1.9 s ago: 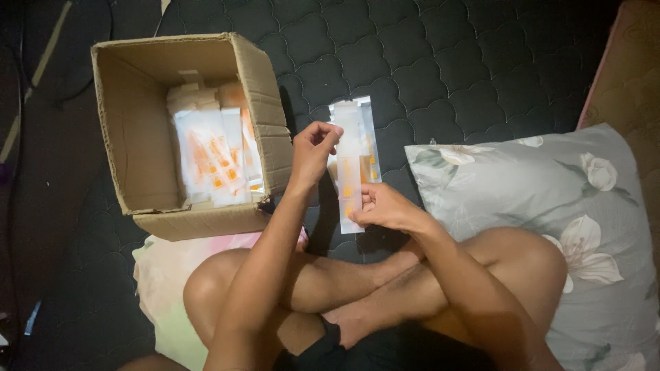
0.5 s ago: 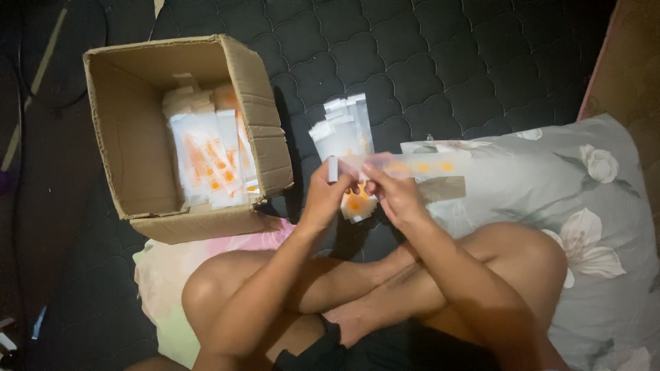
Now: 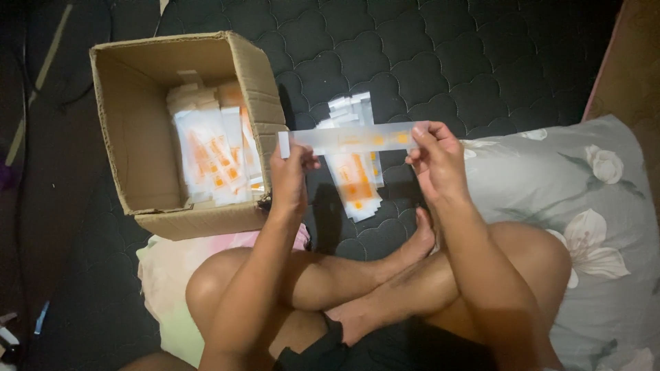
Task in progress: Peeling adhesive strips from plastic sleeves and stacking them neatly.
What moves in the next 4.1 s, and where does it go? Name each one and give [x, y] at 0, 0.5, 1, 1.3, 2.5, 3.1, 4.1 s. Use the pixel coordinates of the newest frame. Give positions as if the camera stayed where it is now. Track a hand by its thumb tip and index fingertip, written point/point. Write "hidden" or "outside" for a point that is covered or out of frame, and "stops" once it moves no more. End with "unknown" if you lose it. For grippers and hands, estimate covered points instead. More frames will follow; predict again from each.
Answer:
clear plastic sleeve with orange print: [353, 139] [350, 137] [355, 134] [357, 132] [372, 174] [350, 163] [348, 167]
left hand: [310, 146]/[306, 148] [307, 145]/[303, 145] [310, 141]/[306, 139] [306, 138]/[307, 135] [359, 151]/[358, 146] [336, 121]/[335, 118] [330, 123]/[310, 108]
right hand: [416, 129]/[419, 126] [415, 136]/[415, 129] [419, 133]/[419, 128] [423, 131]/[423, 127] [369, 170]/[376, 130] [366, 210]/[374, 208] [355, 215]/[351, 211]

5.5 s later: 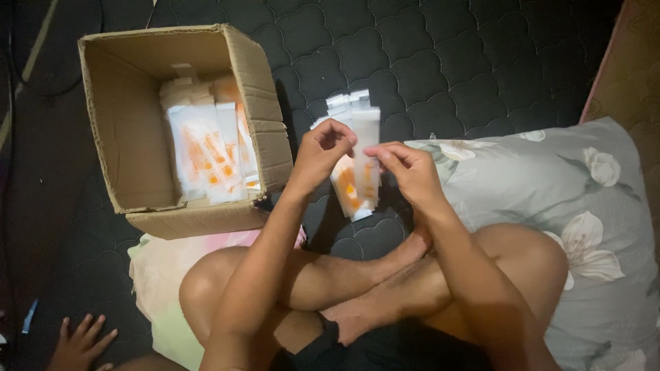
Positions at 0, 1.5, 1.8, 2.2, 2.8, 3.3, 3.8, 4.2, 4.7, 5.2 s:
clear plastic sleeve with orange print: [366, 157] [347, 167] [349, 168] [350, 169] [343, 162] [343, 162] [343, 162] hidden hidden hidden
clear plastic sleeve with orange print: hidden hidden hidden hidden hidden hidden [213, 135] [180, 131] [350, 148] [359, 164]
left hand: [357, 139]/[355, 134] [328, 135]/[329, 133] [331, 141]/[334, 139] [336, 144]/[330, 138] [257, 132]/[270, 133] [220, 154]/[208, 155] [214, 148]/[204, 140] [194, 161]/[209, 124] [299, 164]/[295, 157] [333, 181]/[334, 170]
right hand: [378, 150]/[367, 152] [358, 200]/[362, 205] [360, 200]/[364, 206] [359, 200]/[364, 196] [329, 191]/[326, 176] [225, 160]/[218, 158] [238, 151]/[238, 150] [224, 150]/[213, 143] [381, 143]/[389, 129] [387, 192]/[354, 170]

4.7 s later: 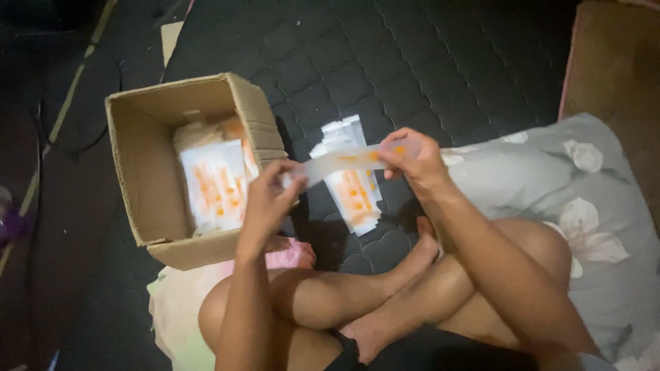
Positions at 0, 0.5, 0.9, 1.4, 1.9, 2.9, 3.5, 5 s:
clear plastic sleeve with orange print: [351, 160] [361, 174] [374, 183] [343, 162] [345, 158] [343, 159] [347, 164] [360, 196]
left hand: [306, 179]/[302, 174] [338, 191]/[338, 181] [337, 191]/[334, 186] [291, 168]/[292, 169] [293, 166]/[294, 164] [289, 163]/[292, 160] [295, 163]/[297, 161] [348, 169]/[348, 168]
right hand: [379, 153]/[384, 140] [390, 194]/[357, 182] [356, 186]/[358, 181] [396, 144]/[396, 141] [403, 139]/[401, 135] [403, 145]/[399, 140] [403, 162]/[402, 156] [360, 182]/[361, 158]

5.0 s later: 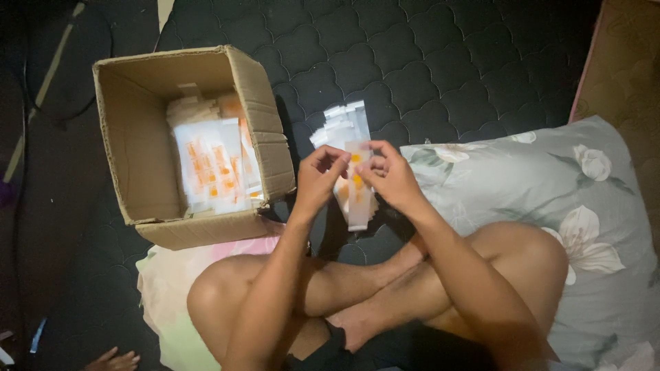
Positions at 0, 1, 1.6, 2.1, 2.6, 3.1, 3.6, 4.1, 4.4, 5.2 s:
clear plastic sleeve with orange print: [359, 185] [344, 189] [344, 191] [346, 186] [370, 141] [399, 170] [393, 154] [365, 145] [363, 144] [376, 142]
left hand: [349, 156]/[349, 156] [330, 141]/[330, 141] [330, 142]/[331, 143] [326, 141]/[327, 141] [314, 147]/[312, 146] [363, 190]/[360, 184] [318, 161]/[319, 159] [296, 153]/[295, 149] [296, 150]/[295, 148] [303, 155]/[304, 154]
right hand: [360, 170]/[363, 145] [345, 230]/[340, 209] [345, 230]/[337, 206] [355, 225]/[353, 211] [424, 132]/[416, 135] [363, 170]/[366, 168] [383, 154]/[386, 153] [402, 142]/[403, 141] [403, 139]/[402, 138] [410, 134]/[411, 133]

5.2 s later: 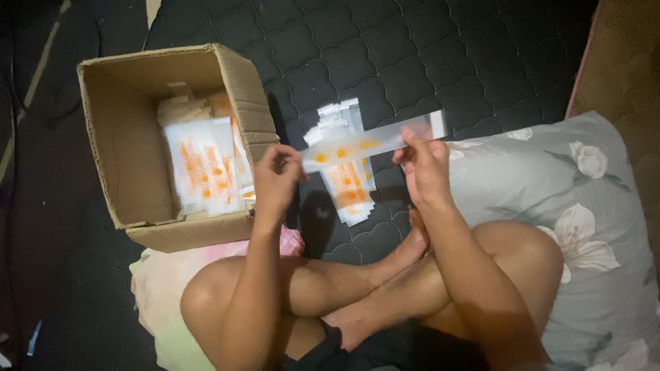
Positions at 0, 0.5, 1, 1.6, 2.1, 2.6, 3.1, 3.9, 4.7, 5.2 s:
clear plastic sleeve with orange print: [371, 142] [380, 156] [353, 180] [329, 167] [334, 166] [341, 162] [339, 162] [373, 176] [350, 182] [342, 194]
left hand: [297, 157]/[298, 155] [334, 180]/[344, 173] [343, 163]/[341, 164] [311, 133]/[311, 136] [316, 133]/[317, 135] [326, 128]/[325, 131] [324, 129]/[324, 132] [355, 187]/[356, 192] [340, 140]/[337, 141] [331, 136]/[329, 138]
right hand: [406, 134]/[407, 133] [384, 142]/[386, 139] [348, 177]/[352, 165] [346, 231]/[339, 218] [349, 232]/[337, 216] [354, 229]/[342, 215] [354, 230]/[342, 219] [384, 160]/[383, 157] [355, 188]/[365, 159] [351, 228]/[344, 194]

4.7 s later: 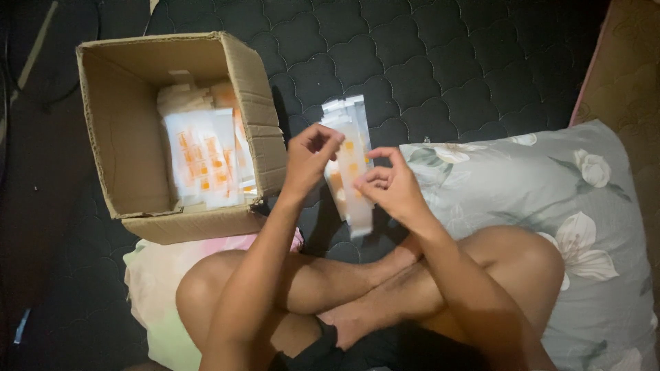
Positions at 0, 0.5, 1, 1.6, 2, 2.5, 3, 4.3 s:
clear plastic sleeve with orange print: [354, 178] [345, 191] [345, 190] [346, 189] [366, 142] [408, 169] [384, 152] [373, 138]
left hand: [346, 136]/[342, 136] [337, 131]/[334, 133] [338, 133]/[337, 132] [335, 130]/[335, 132] [296, 121]/[298, 122] [342, 167]/[341, 166] [318, 155]/[317, 157] [302, 143]/[300, 142]
right hand: [358, 185]/[370, 156] [352, 226]/[346, 191] [350, 227]/[340, 192] [353, 225]/[343, 198] [406, 153]/[412, 139] [370, 179]/[370, 163] [394, 146]/[399, 145] [415, 130]/[420, 131]

